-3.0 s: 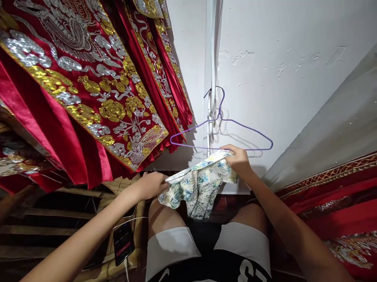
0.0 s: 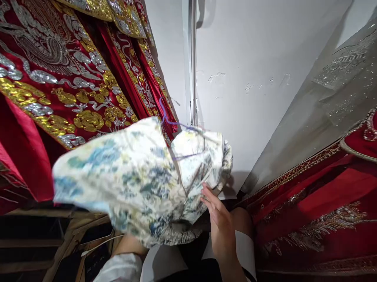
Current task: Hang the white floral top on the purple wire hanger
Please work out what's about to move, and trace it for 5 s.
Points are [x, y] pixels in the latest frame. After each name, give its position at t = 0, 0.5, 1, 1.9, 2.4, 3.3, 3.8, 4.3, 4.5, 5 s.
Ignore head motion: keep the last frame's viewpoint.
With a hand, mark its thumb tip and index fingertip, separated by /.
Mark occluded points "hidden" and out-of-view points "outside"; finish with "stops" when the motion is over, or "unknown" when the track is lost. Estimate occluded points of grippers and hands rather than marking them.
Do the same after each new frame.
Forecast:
white floral top: [150, 180] [181, 180] [182, 179] [194, 173] [196, 175] [192, 176] [207, 197] [206, 233] [196, 203] [188, 188]
right hand: [209, 209]/[200, 191] [189, 213]/[190, 232] [192, 208]/[198, 221] [198, 169]/[197, 178] [199, 151]/[197, 159] [195, 197]/[193, 208] [216, 182]/[203, 195] [198, 230]/[205, 226] [205, 178]/[191, 176] [218, 162]/[210, 159]

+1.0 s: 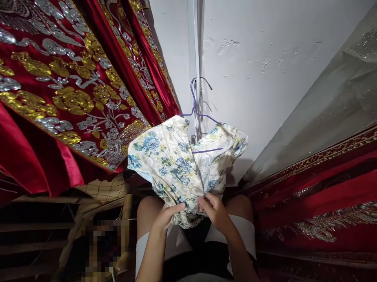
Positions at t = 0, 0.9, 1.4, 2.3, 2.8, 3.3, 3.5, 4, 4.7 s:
white floral top: [186, 168] [199, 163] [202, 165] [197, 165] [213, 187] [213, 223] [202, 193] [192, 178] [192, 183]
right hand: [198, 198]/[203, 210] [204, 159]/[203, 168] [207, 139]/[204, 148] [200, 187]/[198, 198] [223, 172]/[208, 185] [205, 222]/[212, 217] [212, 168]/[197, 166] [224, 151]/[216, 148] [228, 154]/[220, 153]

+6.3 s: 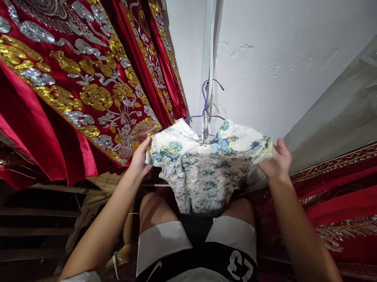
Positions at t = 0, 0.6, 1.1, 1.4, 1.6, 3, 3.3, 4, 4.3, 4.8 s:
white floral top: [203, 164] [161, 213] [195, 162] [193, 164] [204, 165] [207, 161] [206, 161] [201, 169] [211, 198] [208, 189]
purple wire hanger: [206, 118] [153, 172] [228, 122] [207, 121] stops
right hand: [279, 135]/[261, 133] [206, 194]/[195, 169] [244, 162]/[249, 147] [223, 165]/[224, 139] [213, 193]/[210, 173] [220, 130]/[217, 138] [214, 143]/[211, 153] [207, 192]/[209, 204] [220, 173]/[204, 182] [216, 161]/[210, 153]

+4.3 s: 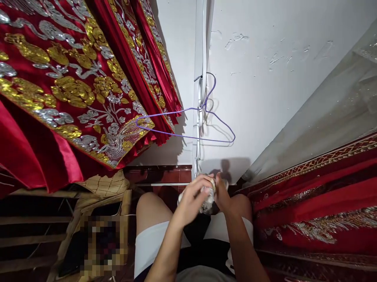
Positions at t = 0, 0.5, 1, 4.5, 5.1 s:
white floral top: [207, 197] [204, 187] [194, 176] [191, 160] [185, 162]
left hand: [208, 189]/[211, 194] [193, 186]/[186, 193] [151, 163]/[157, 165] unknown
right hand: [216, 171]/[200, 180] [211, 159]/[205, 151] [232, 157]/[223, 152] [223, 189]/[215, 188] [202, 189]/[206, 204]

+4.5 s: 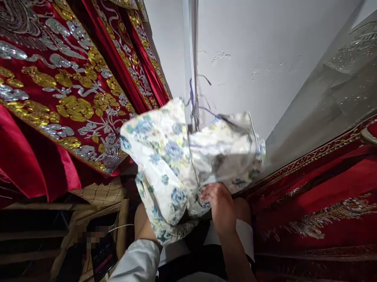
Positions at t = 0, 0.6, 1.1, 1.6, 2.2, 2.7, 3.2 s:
white floral top: [186, 164] [181, 167] [193, 160] [195, 163] [186, 160] [200, 176] [204, 202]
right hand: [216, 190]/[209, 190] [198, 193]/[203, 207] [193, 195]/[192, 202] [197, 133]/[195, 139] [198, 162]/[199, 170] [204, 197]/[205, 207] unknown

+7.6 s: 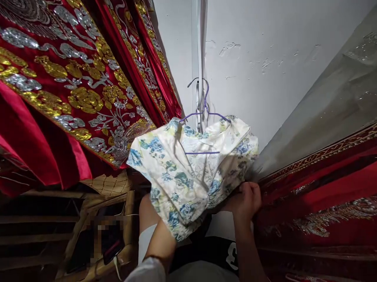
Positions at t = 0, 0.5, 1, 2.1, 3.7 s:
white floral top: [191, 172] [191, 166] [188, 164] [208, 157] [213, 190]
right hand: [247, 182]/[244, 188] [203, 182]/[203, 189] [200, 183]/[200, 191] [206, 132]/[206, 142] [216, 172]/[206, 189]

